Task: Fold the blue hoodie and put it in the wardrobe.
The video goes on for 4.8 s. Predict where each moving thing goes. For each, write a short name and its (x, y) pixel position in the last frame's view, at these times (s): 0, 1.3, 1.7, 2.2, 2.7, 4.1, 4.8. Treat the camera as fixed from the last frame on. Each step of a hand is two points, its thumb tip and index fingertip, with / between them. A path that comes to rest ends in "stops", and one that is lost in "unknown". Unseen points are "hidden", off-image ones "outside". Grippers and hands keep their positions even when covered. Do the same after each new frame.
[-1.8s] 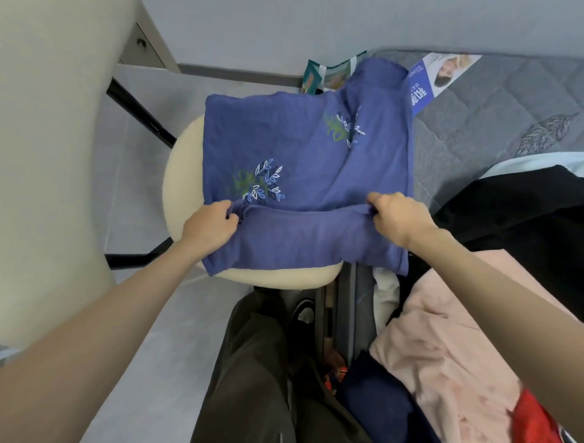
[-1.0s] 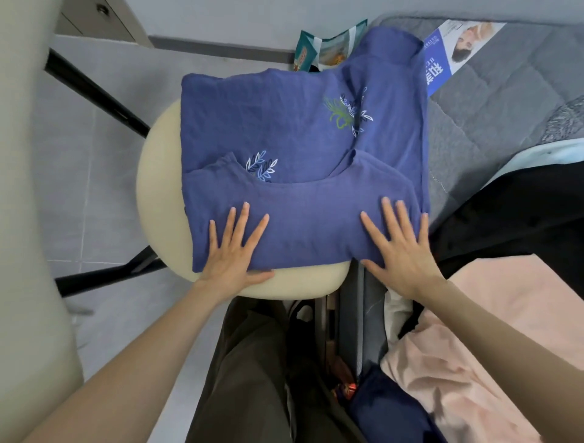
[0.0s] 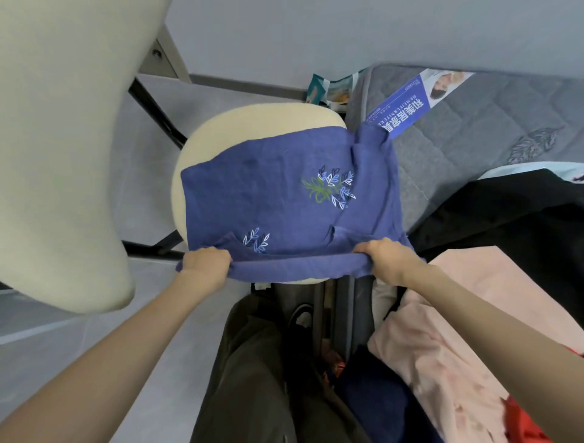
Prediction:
blue embroidered hoodie: (294, 206) (294, 177) (299, 178) (277, 183) (282, 195) (265, 23) (285, 217)
left hand: (215, 266)/(226, 262) (263, 170)/(250, 145) (289, 156)/(284, 134) (242, 180)/(237, 182) (268, 160)/(241, 155) outside (238, 233)/(233, 237)
right hand: (369, 264)/(349, 254) (332, 173)/(341, 150) (304, 226)/(313, 198) (317, 191)/(300, 185) (310, 163)/(327, 164) outside (329, 239)/(335, 235)

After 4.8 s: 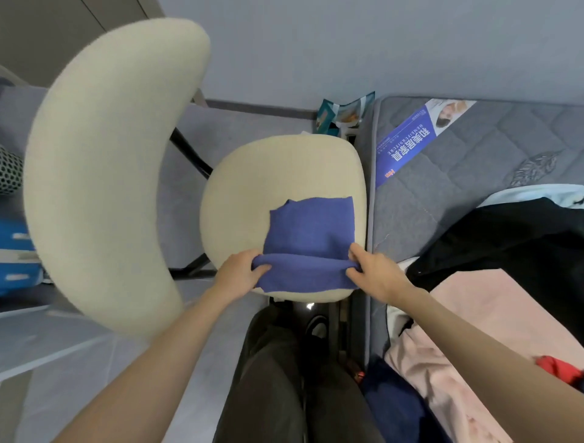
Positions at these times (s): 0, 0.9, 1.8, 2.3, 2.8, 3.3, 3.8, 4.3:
blue embroidered hoodie: (308, 247) (309, 236) (310, 244) (307, 356) outside hidden hidden hidden
left hand: (267, 262)/(262, 265) (295, 236)/(281, 212) (276, 228)/(268, 219) (225, 348)/(212, 320) unknown
right hand: (349, 267)/(354, 264) (329, 236)/(340, 209) (338, 228)/(345, 220) (361, 320)/(368, 284) outside unknown

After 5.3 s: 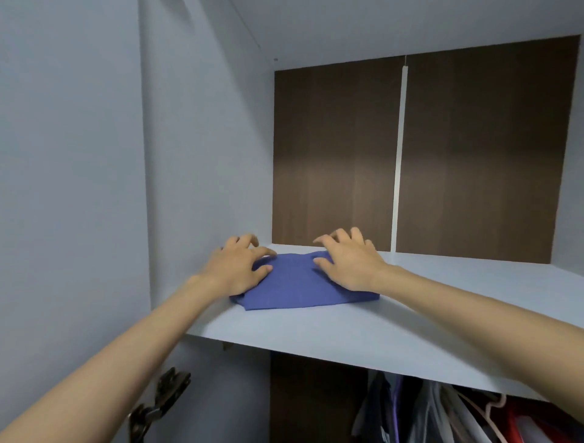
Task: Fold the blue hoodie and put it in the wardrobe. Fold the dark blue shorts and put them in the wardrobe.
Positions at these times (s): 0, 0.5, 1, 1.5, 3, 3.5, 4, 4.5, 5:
blue embroidered hoodie: (297, 281) (293, 274) (287, 271) (278, 261) (155, 430) hidden hidden hidden hidden
left hand: (271, 262)/(273, 248) (266, 273)/(265, 269) (275, 290)/(271, 265) (257, 277)/(257, 258) unknown
right hand: (314, 255)/(314, 237) (328, 284)/(299, 277) (289, 286)/(295, 265) (270, 277)/(282, 261) unknown

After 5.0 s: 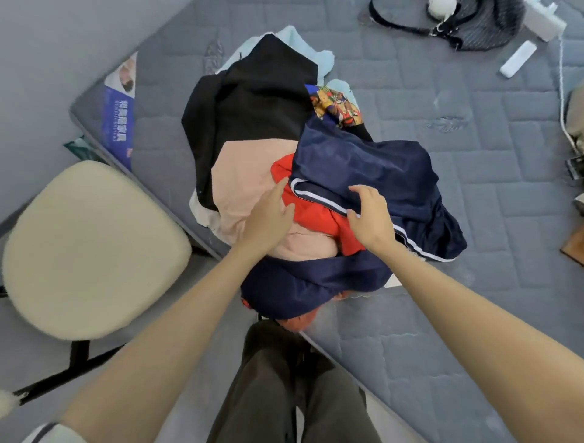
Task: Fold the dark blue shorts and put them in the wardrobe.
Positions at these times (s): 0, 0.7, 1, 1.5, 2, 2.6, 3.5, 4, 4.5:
dark blue pants with white side stripes: (374, 183) (341, 179) (318, 198) (326, 203) (325, 208) (340, 209) (252, 418) outside hidden
left hand: (291, 204)/(285, 177) (215, 187)/(225, 173) (196, 211)/(193, 185) (342, 235)/(354, 207) (342, 254)/(360, 229) (395, 276)/(409, 224) outside unknown
right hand: (351, 213)/(351, 189) (301, 179)/(301, 178) (275, 233)/(277, 208) (391, 252)/(398, 241) (398, 247)/(418, 257) (428, 230)/(419, 227) (289, 369)/(254, 332) unknown

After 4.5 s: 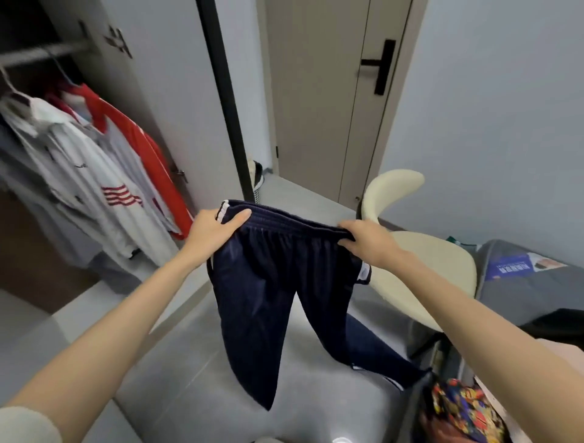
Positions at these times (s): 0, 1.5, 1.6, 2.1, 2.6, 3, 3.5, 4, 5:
dark blue pants with white side stripes: (287, 279) (273, 244) (281, 246) (293, 247) (338, 259) (413, 271) (480, 233) (471, 209) (436, 258)
left hand: (248, 210)/(238, 230) (242, 178)/(222, 153) (249, 173)/(250, 174) (297, 190)/(287, 171) (350, 213)/(343, 207) (430, 220)/(433, 213) (490, 191)/(492, 186) (484, 161)/(481, 161) (431, 248)/(425, 246)
right hand: (341, 239)/(342, 239) (280, 178)/(276, 160) (289, 179)/(284, 160) (340, 192)/(339, 171) (406, 216)/(403, 196) (482, 234)/(472, 218) (549, 204)/(532, 186) (524, 181)/(519, 174) (467, 262)/(456, 260)

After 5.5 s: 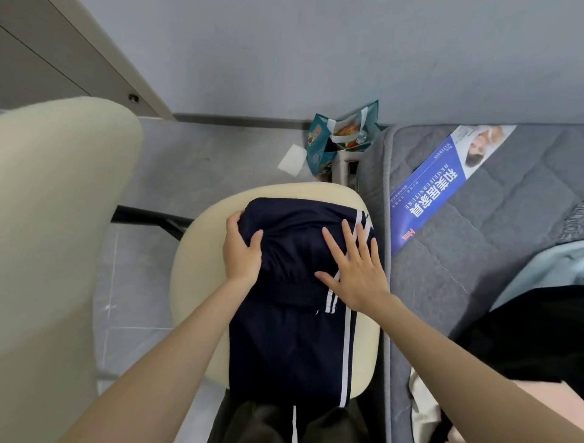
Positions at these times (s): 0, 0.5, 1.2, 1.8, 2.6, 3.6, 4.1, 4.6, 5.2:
dark blue pants with white side stripes: (294, 300) (294, 297) (294, 305) (290, 265) (288, 307) (293, 301) (287, 296) (285, 283) (286, 314)
left hand: (260, 230)/(242, 212) (290, 257)/(275, 218) (270, 233)/(276, 227) (247, 164)/(275, 143) (267, 288)/(273, 257) (275, 244)/(275, 206) (266, 234)/(260, 218) (242, 220)/(256, 194) (253, 357)/(274, 322)
right hand: (318, 270)/(329, 227) (316, 262)/(323, 224) (335, 238)/(340, 228) (366, 164)/(354, 156) (311, 283)/(311, 263) (312, 252)/(312, 211) (315, 235)/(319, 213) (342, 216)/(334, 194) (334, 368)/(321, 342)

